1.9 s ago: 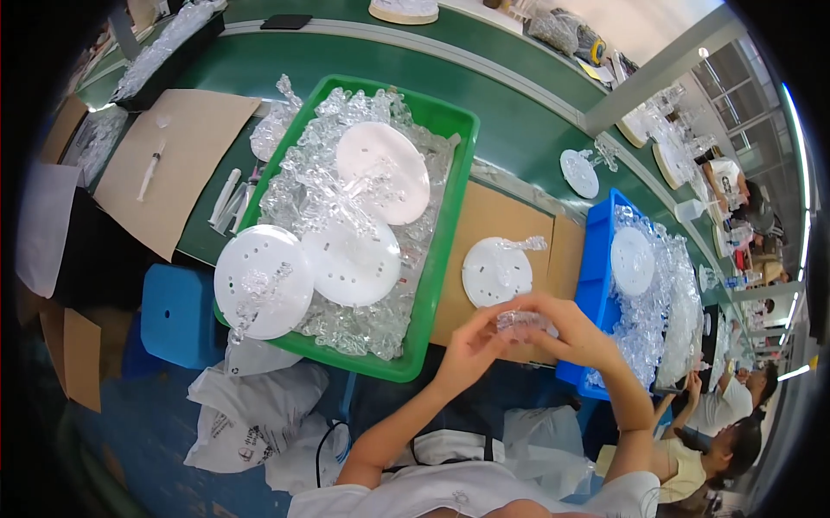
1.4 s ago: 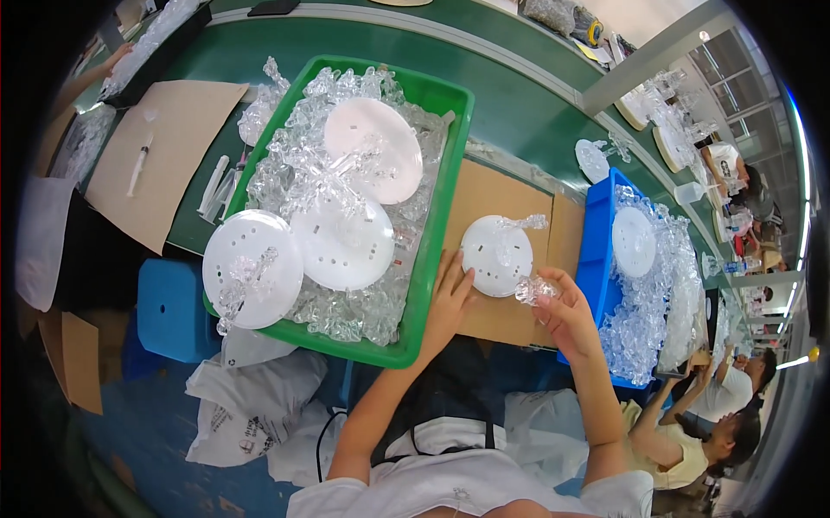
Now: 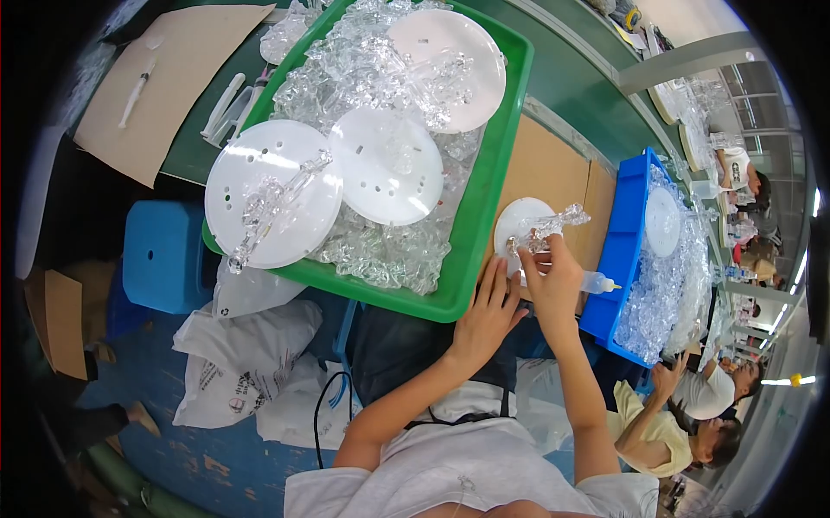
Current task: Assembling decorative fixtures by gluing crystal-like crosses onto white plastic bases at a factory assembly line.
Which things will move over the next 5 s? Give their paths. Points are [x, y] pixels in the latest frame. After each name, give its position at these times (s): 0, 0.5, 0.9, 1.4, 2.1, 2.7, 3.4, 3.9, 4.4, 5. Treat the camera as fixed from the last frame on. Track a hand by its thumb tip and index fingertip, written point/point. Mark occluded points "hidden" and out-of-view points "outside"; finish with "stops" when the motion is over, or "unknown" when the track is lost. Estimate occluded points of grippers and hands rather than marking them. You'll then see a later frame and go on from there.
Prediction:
white round base with crystal cross: [525, 233] [525, 233] [525, 233] [525, 233] [525, 233] [525, 233] [531, 246] [547, 250] stops
clear crystal figurine: [527, 243] [542, 251] [528, 247] [532, 250] [537, 258] [529, 256] [538, 255] [558, 267] stops
left hand: [522, 309]/[517, 275] [520, 308]/[517, 274] [521, 308]/[518, 277] [523, 309]/[520, 279] [526, 313]/[525, 286] [518, 310]/[524, 283] [517, 294]/[520, 271] [533, 287]/[531, 246] [534, 288]/[534, 254] [531, 290]/[530, 254]
right hand: [522, 251]/[535, 241] [543, 251]/[549, 237] [524, 256]/[539, 242] [532, 258]/[544, 244] [536, 263]/[551, 254] [528, 264]/[542, 269] [535, 266]/[547, 254] [559, 273]/[565, 254] [557, 280]/[568, 261] [555, 281]/[563, 259]

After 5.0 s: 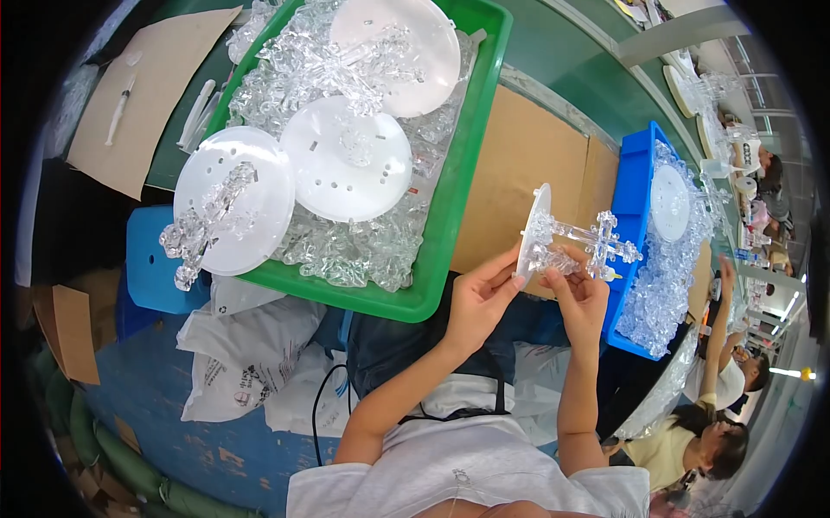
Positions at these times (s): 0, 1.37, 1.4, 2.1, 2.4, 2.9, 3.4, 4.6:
white round base with crystal cross: [536, 234] [537, 237] [536, 237] [535, 235] [535, 234] [525, 229] [521, 224] [517, 210]
clear crystal figurine: [555, 260] [554, 264] [554, 264] [551, 265] [549, 264] [541, 259] [536, 256] [522, 247]
left hand: [521, 282]/[520, 242] [522, 291]/[526, 252] [522, 291]/[526, 252] [519, 286]/[519, 248] [517, 288]/[518, 249] [511, 281]/[512, 250] [508, 278]/[505, 249] [502, 255]/[495, 245]
right hand: [549, 271]/[558, 246] [551, 277]/[559, 250] [551, 277]/[559, 250] [549, 277]/[555, 253] [548, 274]/[554, 251] [538, 272]/[546, 248] [530, 269]/[543, 244] [515, 260]/[530, 246]

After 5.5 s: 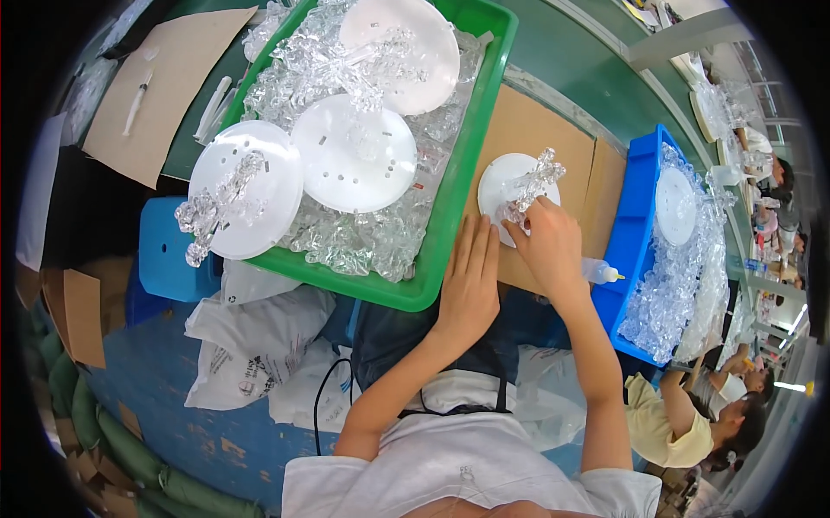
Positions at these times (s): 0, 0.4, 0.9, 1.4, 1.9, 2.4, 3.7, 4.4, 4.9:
white round base with crystal cross: [515, 194] [516, 193] [516, 193] [516, 188] [547, 205] [545, 215] [493, 195] stops
clear crystal figurine: [514, 211] [505, 208] [496, 193] [497, 191] [544, 224] [550, 247] [475, 192] stops
small clear crystal ornament: hidden hidden hidden hidden hidden hidden [635, 254] [499, 211] [489, 212]
left hand: [487, 270]/[487, 227] [481, 257]/[488, 222] [480, 246]/[484, 216] [490, 219]/[470, 179] [533, 246]/[523, 199] [525, 266]/[532, 239] [467, 284]/[480, 266] [485, 260]/[504, 230] [486, 259]/[502, 230]
right hand: [509, 221]/[524, 215] [502, 218]/[521, 212] [496, 212]/[514, 197] [500, 210]/[517, 197] [534, 239]/[550, 228] [542, 257]/[555, 239] [651, 269]/[658, 268] [528, 224]/[538, 224] [560, 280]/[597, 274]

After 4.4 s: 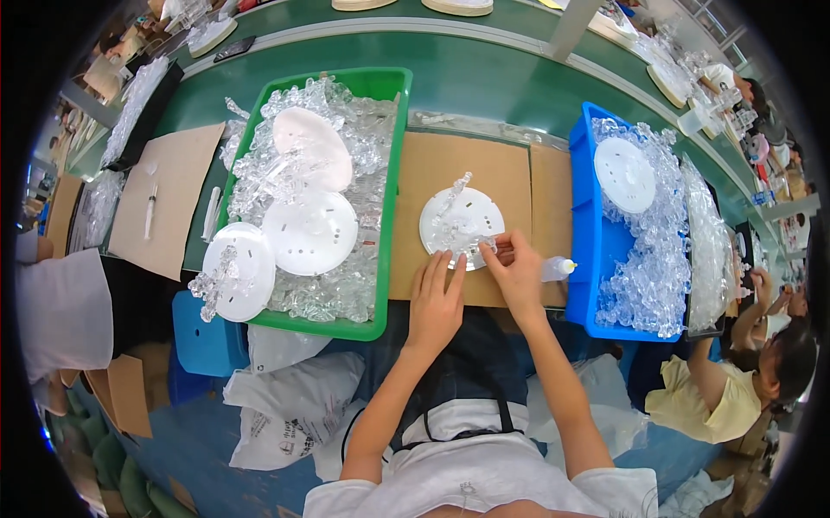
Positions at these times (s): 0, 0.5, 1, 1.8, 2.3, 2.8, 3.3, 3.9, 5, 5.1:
white round base with crystal cross: [462, 228] [462, 228] [462, 228] [462, 228] [462, 228] [462, 228] [462, 228] [462, 228] [479, 237] [481, 237]
clear crystal figurine: [442, 232] [442, 232] [442, 232] [442, 232] [442, 232] [442, 232] [442, 232] [442, 232] [461, 249] [463, 248]
small clear crystal ornament: [475, 243] [466, 246] [466, 246] [466, 246] [466, 246] [466, 246] [466, 246] [466, 246] [491, 248] [494, 247]
glue bottle with yellow nozzle: [555, 268] [555, 268] [515, 312] [516, 300] [521, 301] [537, 311] [538, 305] [542, 311] [520, 305] [519, 306]
left hand: [456, 289]/[461, 258] [456, 288]/[461, 258] [460, 290]/[469, 262] [457, 293]/[467, 263] [467, 296]/[477, 263] [481, 281]/[504, 261] [472, 271]/[495, 259] [452, 286]/[466, 270] [472, 264]/[467, 240] [473, 262]/[467, 238]
right hand: [482, 246]/[495, 243] [532, 288]/[569, 270] [494, 322]/[513, 298] [497, 308]/[511, 293] [502, 310]/[515, 291] [513, 323]/[526, 303] [510, 320]/[521, 300] [513, 325]/[526, 303] [495, 321]/[506, 299] [494, 322]/[504, 301]

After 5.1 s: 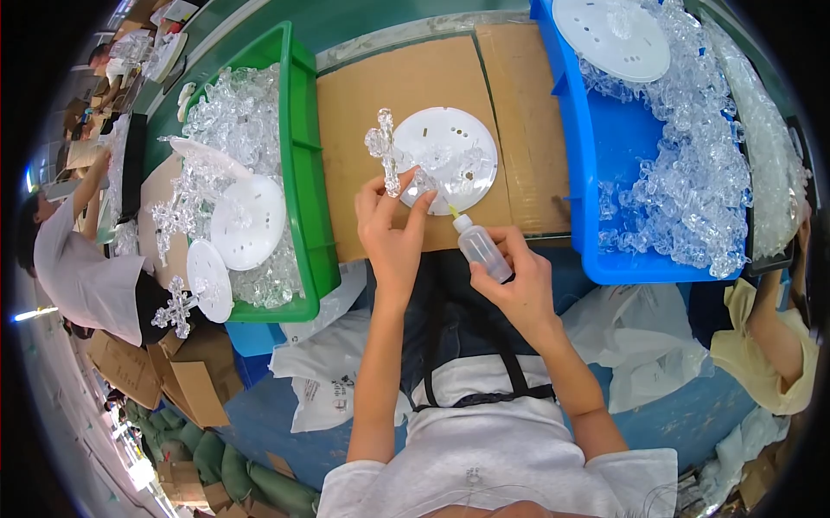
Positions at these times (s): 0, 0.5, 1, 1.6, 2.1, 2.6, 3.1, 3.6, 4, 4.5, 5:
white round base with crystal cross: [444, 161] [444, 161] [444, 161] [440, 160] [435, 161] [428, 162] [428, 162] [387, 11] outside stops
small clear crystal ornament: [468, 167] [471, 166] [471, 166] [470, 165] [464, 164] [452, 166] [437, 169] hidden hidden hidden hidden
glue bottle with yellow nozzle: [482, 250] [477, 253] [483, 257] [528, 163] [523, 178] stops
pinkish-white round base with crystal cross: [210, 159] [210, 159] [210, 159] [210, 159] [210, 159] [210, 159] [210, 159] [210, 159] [210, 159] [238, 117] [420, 136]
left hand: [433, 197]/[414, 171] [433, 197]/[415, 172] [433, 199]/[414, 174] [432, 201]/[418, 175] [416, 216]/[415, 193] [426, 221]/[428, 197] [422, 217]/[416, 187] [426, 218]/[414, 189] [430, 219]/[420, 189] [429, 216]/[420, 190] [411, 228]/[386, 197]
right hand: [475, 266]/[486, 236] [472, 269]/[481, 240] [478, 273]/[488, 241] [512, 184]/[544, 154] [524, 240]/[548, 202] [445, 191]/[452, 172] [450, 171]/[423, 123] outside outside [252, 121]/[262, 110] [439, 135]/[448, 111]

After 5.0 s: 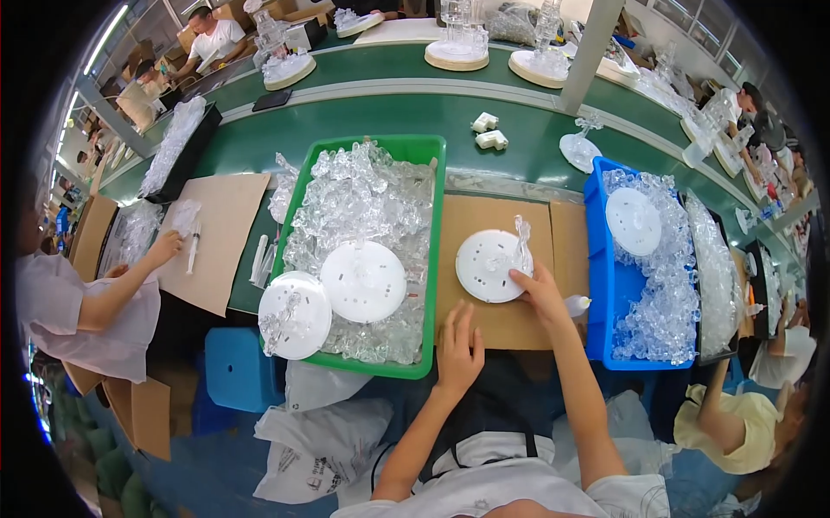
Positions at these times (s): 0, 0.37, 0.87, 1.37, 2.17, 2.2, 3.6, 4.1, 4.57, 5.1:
clear crystal figurine: hidden hidden hidden [422, 200] [495, 250] [494, 248] [507, 266] [504, 268] [493, 264] [493, 264]
left hand: [478, 330]/[470, 303] [493, 326]/[489, 296] [493, 322]/[486, 301] [494, 323]/[482, 296] [478, 278]/[490, 268] [479, 281]/[486, 269] [509, 313]/[503, 291] [506, 299]/[488, 268] [489, 313]/[479, 285] [487, 324]/[481, 303]
right hand: [511, 268]/[514, 253] [551, 277]/[562, 240] [410, 215]/[412, 208] [431, 190]/[435, 179] [506, 269]/[486, 253] [507, 257]/[491, 241] [511, 242]/[499, 241] [506, 251]/[501, 250] [483, 213]/[470, 205] [641, 314]/[642, 298]

